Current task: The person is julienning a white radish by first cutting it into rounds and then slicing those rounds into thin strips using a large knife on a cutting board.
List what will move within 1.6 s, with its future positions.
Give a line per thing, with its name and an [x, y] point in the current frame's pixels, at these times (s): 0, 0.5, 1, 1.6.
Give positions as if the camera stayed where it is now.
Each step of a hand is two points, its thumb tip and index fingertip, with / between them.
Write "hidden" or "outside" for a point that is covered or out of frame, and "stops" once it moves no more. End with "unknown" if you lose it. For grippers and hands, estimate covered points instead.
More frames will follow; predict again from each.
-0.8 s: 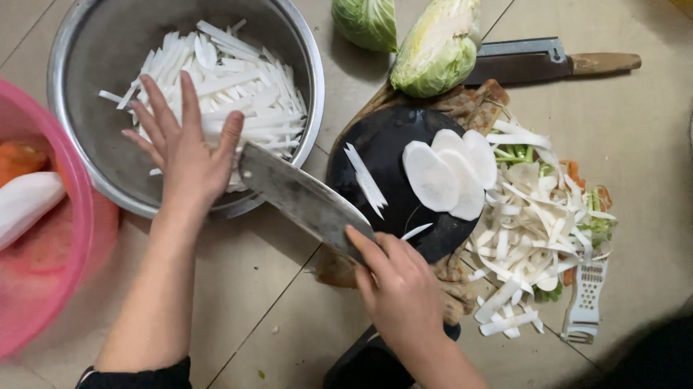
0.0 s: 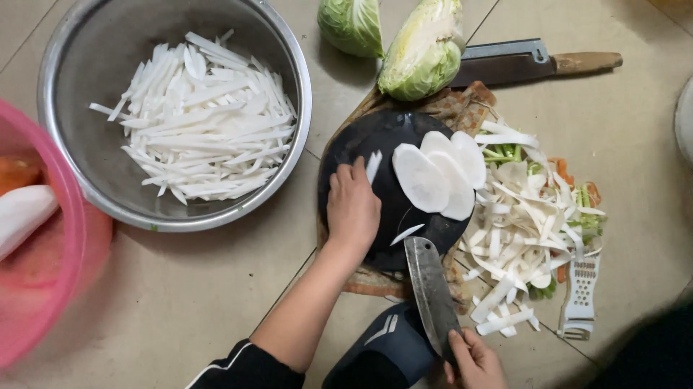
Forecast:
large steel kitchen knife: [433, 297] [409, 271] [420, 272] [404, 258]
small bunch of white radish strips: [372, 169] [388, 203] [389, 198] [368, 193]
left hand: [362, 193]/[358, 162] [387, 228]/[383, 203] [389, 216]/[385, 185] [373, 216]/[365, 187]
right hand: [454, 337]/[441, 342] [426, 301]/[416, 312] [437, 307]/[428, 320] [423, 296]/[415, 304]

